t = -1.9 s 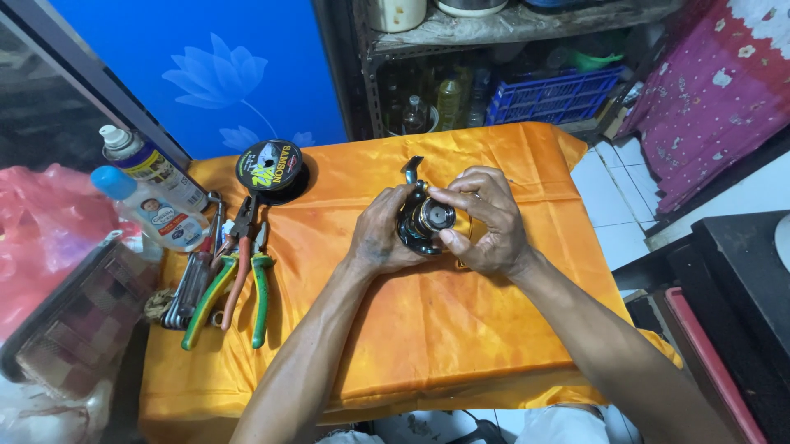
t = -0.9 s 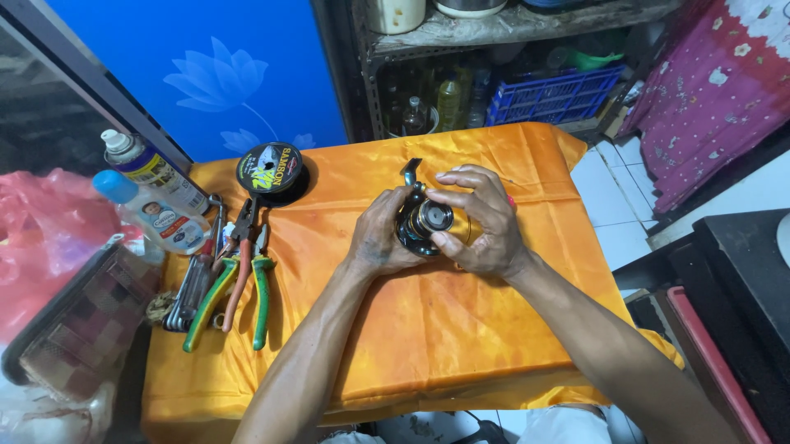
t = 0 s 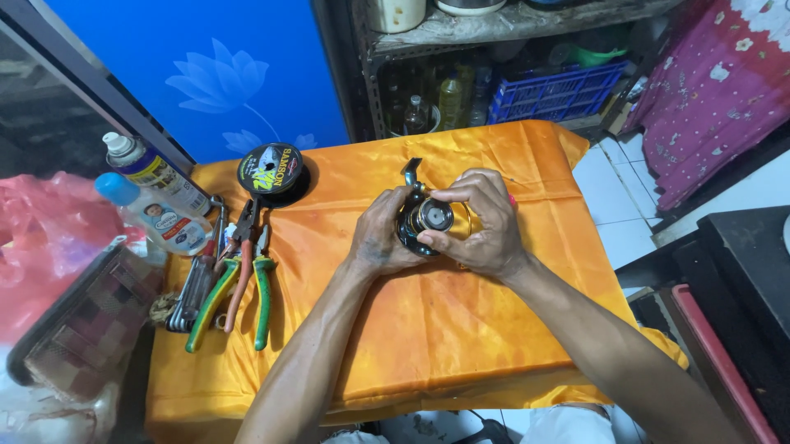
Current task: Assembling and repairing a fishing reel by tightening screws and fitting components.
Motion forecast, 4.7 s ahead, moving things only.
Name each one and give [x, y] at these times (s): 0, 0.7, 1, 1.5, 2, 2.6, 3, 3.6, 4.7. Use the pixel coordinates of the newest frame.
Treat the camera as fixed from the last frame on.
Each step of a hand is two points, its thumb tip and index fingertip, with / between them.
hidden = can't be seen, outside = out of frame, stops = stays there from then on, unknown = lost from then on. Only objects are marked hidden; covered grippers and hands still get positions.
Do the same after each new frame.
right hand: [424, 236]/[434, 192] [411, 258]/[434, 201] [417, 251]/[419, 212] [407, 250]/[429, 215] [411, 248]/[423, 210] [411, 258]/[426, 208] [413, 248]/[427, 216] [414, 253]/[421, 217] [411, 251]/[442, 215]

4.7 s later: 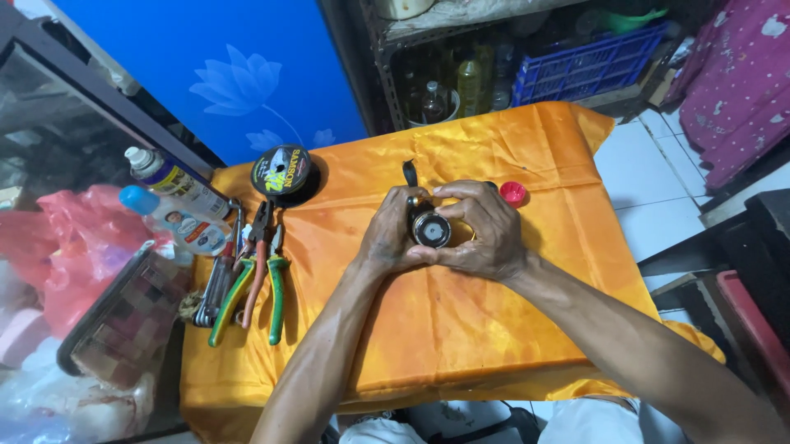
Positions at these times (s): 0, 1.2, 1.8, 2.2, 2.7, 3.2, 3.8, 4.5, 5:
black and gold spinning fishing reel: [427, 223] [425, 221] [417, 211] [415, 204] [412, 211] [410, 209] [409, 211] [414, 220] [421, 224]
left hand: [444, 238]/[426, 199] [443, 243]/[426, 202] [429, 223]/[408, 189] [418, 212]/[405, 182] [430, 220]/[409, 189] [410, 214]/[400, 184] [419, 214]/[410, 183] [433, 221]/[407, 195] [441, 240]/[415, 200]
right hand: [409, 250]/[439, 213] [415, 246]/[436, 233] [425, 229]/[435, 220] [434, 214]/[445, 204] [439, 224]/[435, 207] [437, 220]/[440, 201] [425, 228]/[433, 208] [415, 252]/[415, 208] [415, 253]/[415, 210]

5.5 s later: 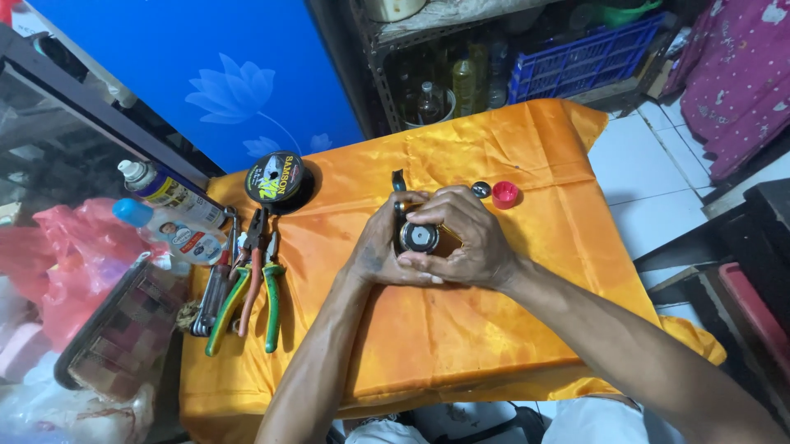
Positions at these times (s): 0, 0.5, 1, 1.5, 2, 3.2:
left hand: [442, 275]/[423, 200] [439, 267]/[417, 212] [436, 266]/[413, 214] [436, 262]/[415, 213] [438, 264]/[414, 214] [433, 259]/[414, 200]

